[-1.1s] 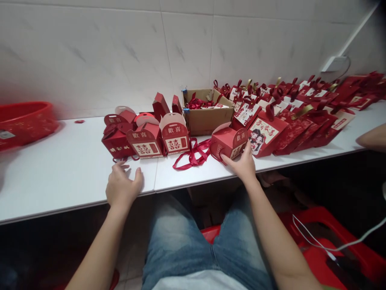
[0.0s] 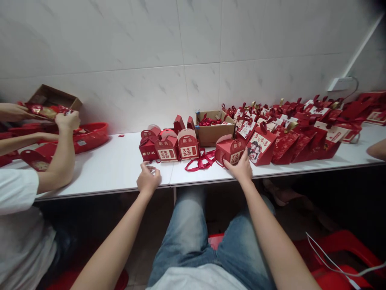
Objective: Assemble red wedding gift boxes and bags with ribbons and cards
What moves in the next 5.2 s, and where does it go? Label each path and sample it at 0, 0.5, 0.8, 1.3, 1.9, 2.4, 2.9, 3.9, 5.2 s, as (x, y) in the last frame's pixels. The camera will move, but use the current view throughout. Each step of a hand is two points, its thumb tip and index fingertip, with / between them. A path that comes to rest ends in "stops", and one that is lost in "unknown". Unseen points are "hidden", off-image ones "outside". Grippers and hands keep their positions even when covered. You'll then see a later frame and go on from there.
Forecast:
red double-happiness gift box with cord handle: (230, 151) (230, 151) (229, 153) (229, 154) (228, 153) (218, 158) (237, 156) (222, 146) (222, 146)
red satin ribbon: (200, 162) (200, 162) (200, 162) (200, 162) (200, 162) (200, 162) (198, 160) (202, 173) (278, 177)
left hand: (156, 170)/(149, 163) (155, 170)/(149, 164) (155, 170)/(151, 164) (155, 171)/(154, 169) (156, 172)/(157, 173) (154, 170)/(154, 172) (187, 167)/(188, 171) (198, 174)/(200, 172) (218, 162)/(215, 149)
right hand: (225, 160)/(248, 148) (224, 161)/(247, 149) (223, 160)/(246, 149) (223, 163)/(247, 152) (223, 161)/(246, 152) (239, 158)/(237, 162) (236, 157)/(254, 147) (210, 160)/(205, 164) (309, 130)/(312, 131)

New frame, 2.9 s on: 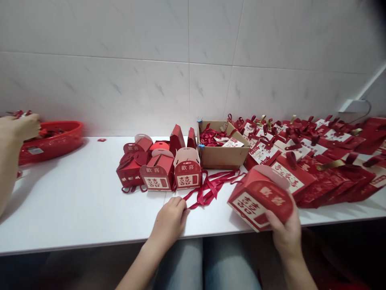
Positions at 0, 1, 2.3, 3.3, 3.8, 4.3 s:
red double-happiness gift box with cord handle: (261, 200) (241, 184) (241, 184) (225, 207) stops
red satin ribbon: (202, 193) (214, 234) (347, 268) (267, 206) (248, 211) (243, 212)
left hand: (188, 207)/(188, 212) (210, 246)/(215, 247) (240, 220)/(235, 195) (227, 205)/(226, 200) (221, 199)/(228, 198) (222, 193)/(227, 193)
right hand: (262, 207)/(283, 188) (230, 219)/(220, 220) outside (281, 207)/(277, 221) (258, 211)/(265, 235) (245, 204)/(245, 222)

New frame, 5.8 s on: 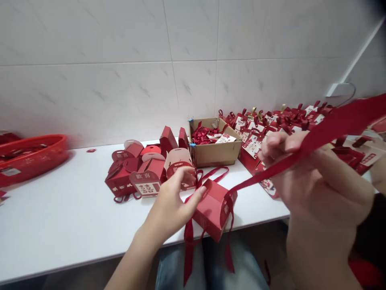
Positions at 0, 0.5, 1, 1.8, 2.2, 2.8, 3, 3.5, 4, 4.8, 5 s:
red double-happiness gift box with cord handle: (214, 209) (209, 211) (208, 213) (209, 213) (207, 223) stops
red satin ribbon: (289, 161) (202, 182) (205, 189) (202, 190) (179, 177) (199, 188) (203, 190) (219, 196) (229, 157) (223, 149) (225, 150)
left hand: (202, 188)/(197, 175) (192, 185)/(185, 177) (193, 186)/(185, 177) (195, 179)/(194, 194) (151, 162)/(155, 167) (128, 157)/(138, 157) (130, 156)/(132, 162) (130, 138)/(131, 149) (146, 147)/(144, 142) (167, 127)/(152, 117) (167, 123)/(153, 113)
right hand: (300, 143)/(286, 152) (211, 181)/(214, 190) (213, 187)/(221, 197) (206, 192)/(210, 199) (247, 205)/(249, 214) (257, 198)/(260, 211) (278, 179)/(272, 183) (264, 147)/(261, 152) (232, 143)/(232, 132) (227, 118)/(229, 116) (228, 118)/(230, 116)

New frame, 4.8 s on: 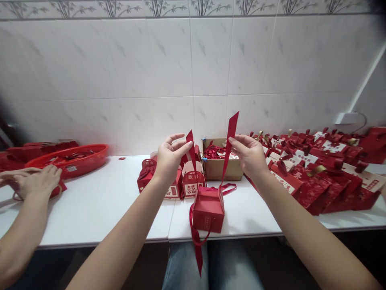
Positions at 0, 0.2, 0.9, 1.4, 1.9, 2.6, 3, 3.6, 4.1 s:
red satin ribbon: (227, 159) (228, 159) (226, 158) (227, 158) (213, 144) (216, 150) (209, 159) (213, 156) (214, 189)
left hand: (194, 142)/(185, 137) (195, 140)/(186, 134) (195, 135)/(186, 128) (195, 136)/(187, 129) (212, 138)/(206, 136) (214, 150)/(212, 149) (203, 158)/(207, 159) (206, 154)/(203, 151) (163, 187)/(161, 184)
right hand: (230, 140)/(232, 138) (230, 139)/(233, 138) (230, 138)/(231, 138) (230, 135)/(233, 136) (215, 138)/(213, 136) (219, 141)/(217, 145) (218, 164)/(212, 167) (227, 150)/(227, 151) (266, 183)/(266, 185)

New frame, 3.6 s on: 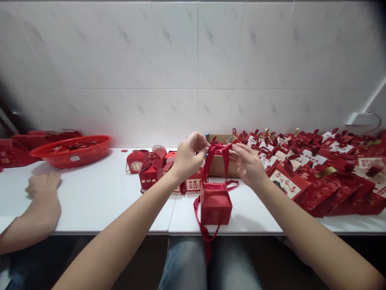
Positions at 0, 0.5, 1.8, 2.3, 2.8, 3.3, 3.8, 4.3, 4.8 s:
red double-happiness gift box with cord handle: (216, 205) (216, 205) (219, 200) (220, 199) (220, 199) (221, 196) (222, 198) (223, 199) (220, 201)
red satin ribbon: (218, 151) (216, 185) (217, 193) (219, 192) (218, 194) (224, 188) (228, 182) (221, 188) (214, 187)
left hand: (210, 148)/(207, 146) (164, 181)/(162, 177) (217, 198)/(214, 185) (211, 185)/(206, 198) (208, 189)/(199, 198) (211, 189)/(203, 192) (221, 178)/(222, 183) (208, 188)/(201, 190) (218, 177)/(211, 188)
right hand: (232, 146)/(232, 146) (270, 182)/(270, 183) (226, 210)/(218, 187) (226, 193)/(239, 202) (228, 194)/(241, 200) (234, 181)/(230, 185) (229, 181)/(232, 185) (224, 186)/(219, 187) (220, 193)/(214, 196)

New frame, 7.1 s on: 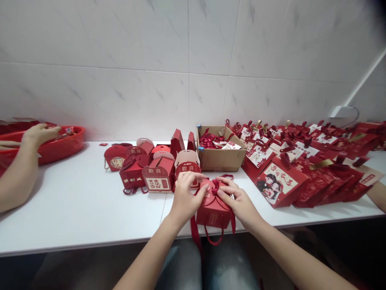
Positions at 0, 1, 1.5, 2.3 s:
red satin ribbon: (215, 188) (217, 194) stops
left hand: (208, 185)/(208, 181) (210, 190)/(216, 190) (205, 189)/(210, 190) (210, 181)/(205, 185)
right hand: (216, 189)/(212, 194) (218, 181)/(215, 179) (222, 191)/(213, 189) (226, 196)/(209, 205)

